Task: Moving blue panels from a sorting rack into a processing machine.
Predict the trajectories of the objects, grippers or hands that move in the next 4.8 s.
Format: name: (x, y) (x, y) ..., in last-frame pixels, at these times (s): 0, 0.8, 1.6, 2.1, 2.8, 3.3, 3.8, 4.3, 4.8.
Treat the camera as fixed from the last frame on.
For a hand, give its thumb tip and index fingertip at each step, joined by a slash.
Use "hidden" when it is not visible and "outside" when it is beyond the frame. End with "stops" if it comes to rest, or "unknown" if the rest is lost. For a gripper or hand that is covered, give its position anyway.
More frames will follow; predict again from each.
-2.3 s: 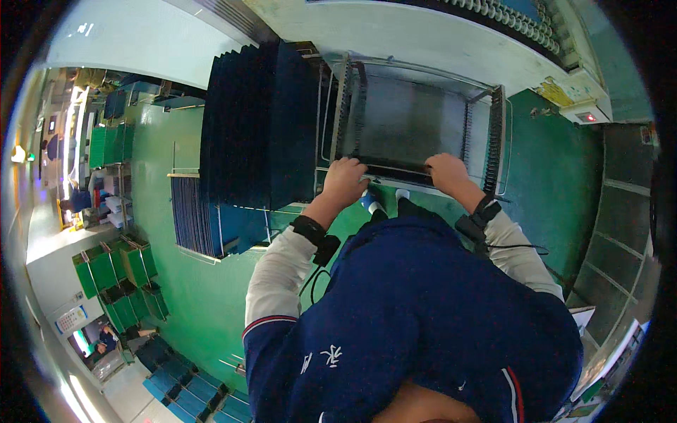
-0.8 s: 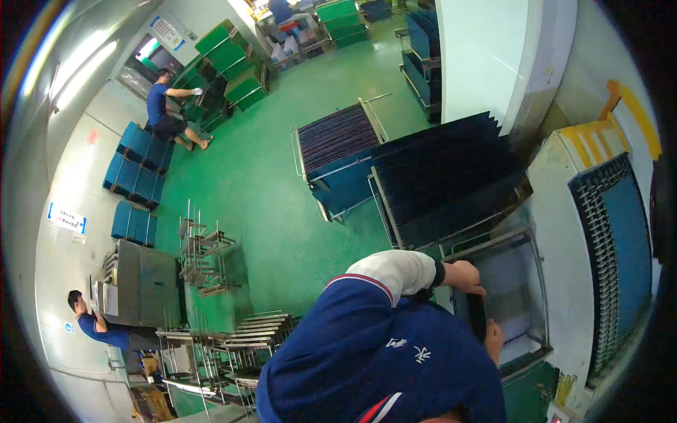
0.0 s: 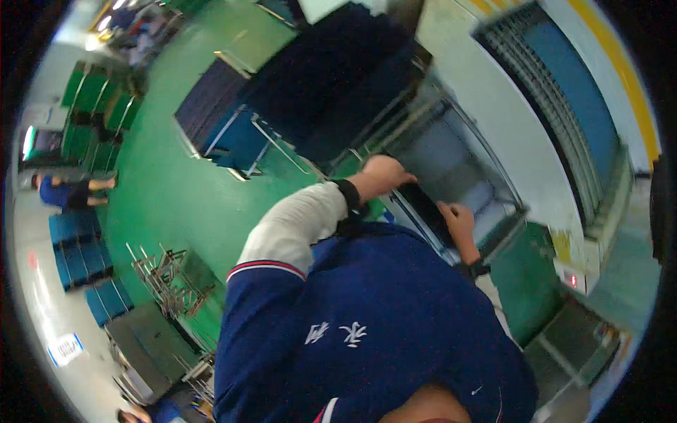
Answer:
blue panel: (423, 201) (423, 201) (430, 191) (475, 191) (595, 148) (581, 126) (577, 122) (574, 124) (583, 118)
left hand: (415, 182)/(392, 180) (410, 181)/(387, 181) (414, 178)/(395, 173) (419, 178)/(412, 169) (406, 175)/(381, 175) (411, 175)/(387, 177) (418, 173)/(394, 175) stops
right hand: (440, 205)/(445, 211) (434, 207)/(441, 212) (443, 203)/(448, 202) (499, 215)/(507, 211) (547, 180)/(544, 181) (542, 174)/(534, 173) (551, 164)/(542, 163) (558, 157)/(548, 157) (467, 188)/(464, 188)

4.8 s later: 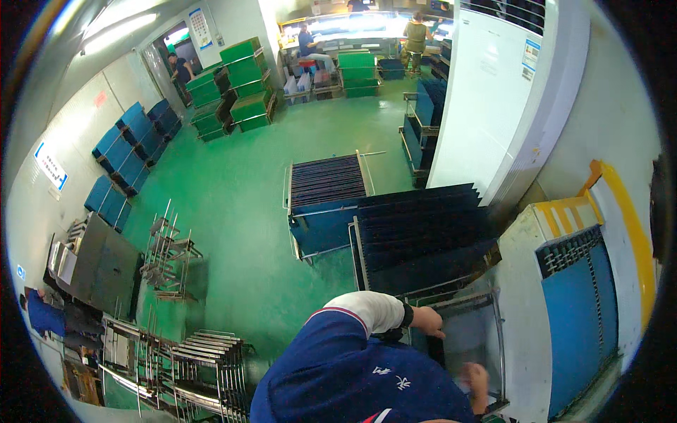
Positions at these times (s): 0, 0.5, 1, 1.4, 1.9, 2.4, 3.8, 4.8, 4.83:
left hand: (444, 339)/(425, 330) (431, 354)/(422, 337) (428, 360)/(421, 340) (434, 358)/(424, 338) (429, 358)/(424, 338) (418, 348)/(421, 336) (421, 343)/(425, 335) (422, 349)/(426, 336) (422, 349)/(427, 336)
right hand: (470, 366)/(467, 367) (436, 380)/(440, 376) (441, 382)/(443, 381) (443, 377)/(443, 378) (442, 375)/(444, 374) stops

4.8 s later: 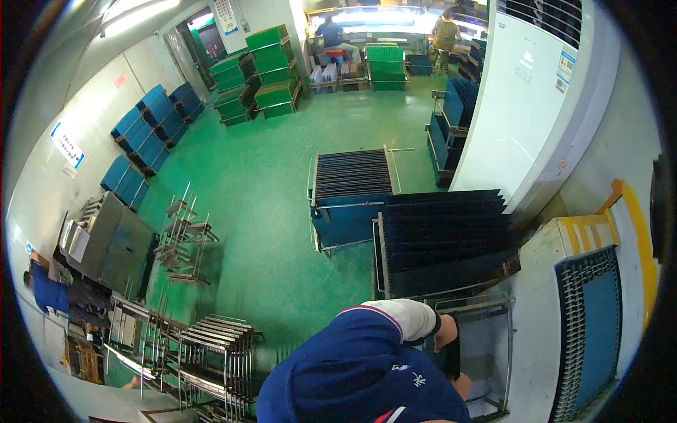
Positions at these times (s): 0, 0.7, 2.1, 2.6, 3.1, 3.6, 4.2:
blue panel: (454, 355) (454, 355) (441, 373) (533, 371) (569, 362) (561, 349) (569, 350)
left hand: (434, 352)/(440, 339) (436, 352)/(441, 341) (423, 334)/(426, 330) (427, 321)/(428, 315) (423, 322)/(426, 319) (423, 326)/(426, 323) (433, 334)/(436, 332)
right hand: (449, 376)/(451, 377) (449, 378)/(454, 379) (443, 370)/(446, 370) (518, 396)/(520, 396) (540, 368)/(544, 361) (536, 348)/(535, 343) (544, 347)/(535, 344)

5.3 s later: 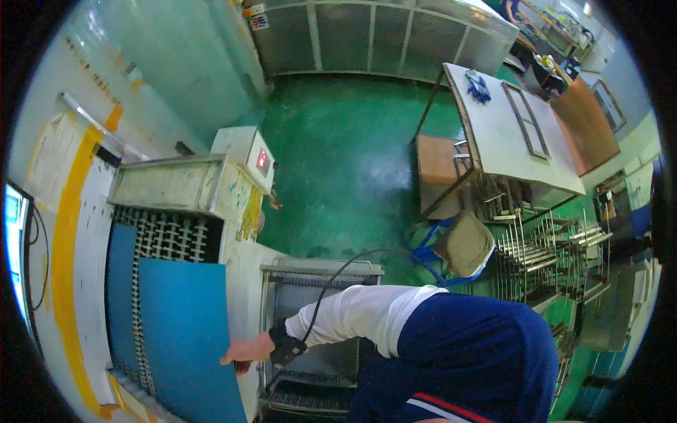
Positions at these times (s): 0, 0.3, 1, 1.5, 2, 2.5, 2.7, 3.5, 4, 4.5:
blue panel: (185, 333) (192, 333) (183, 323) (173, 325) (165, 337) (170, 360) (175, 392) stops
left hand: (356, 389)/(349, 385) (370, 400)/(363, 396) (372, 394)/(367, 391) (370, 396)/(364, 390) (364, 392)/(360, 389) (367, 382)/(357, 389) (367, 379)/(360, 384) (366, 383)/(362, 389) (367, 376)/(360, 384) (359, 372)/(357, 381)
right hand: (221, 363)/(231, 366) (224, 355)/(229, 360) (218, 342)/(228, 347) (215, 352)/(221, 353) (211, 343)/(192, 335) (202, 336)/(185, 326) (253, 361)/(241, 363) (353, 333)/(350, 328) (352, 324)/(354, 318) (343, 328)/(347, 315)

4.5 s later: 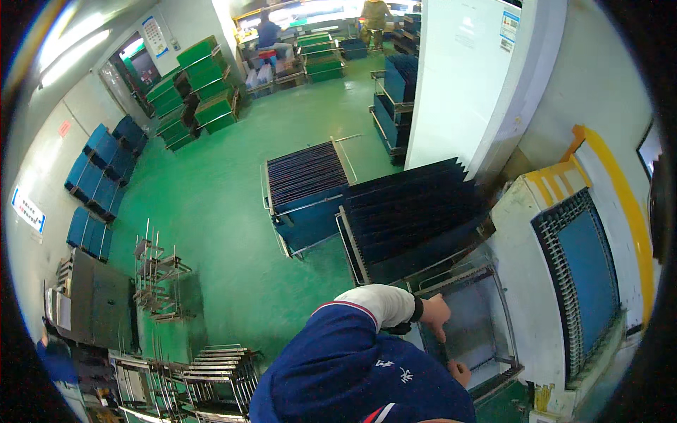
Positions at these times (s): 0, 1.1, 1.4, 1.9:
left hand: (441, 341)/(431, 324) (439, 331)/(443, 314) (436, 292)/(442, 273) (428, 295)/(427, 292)

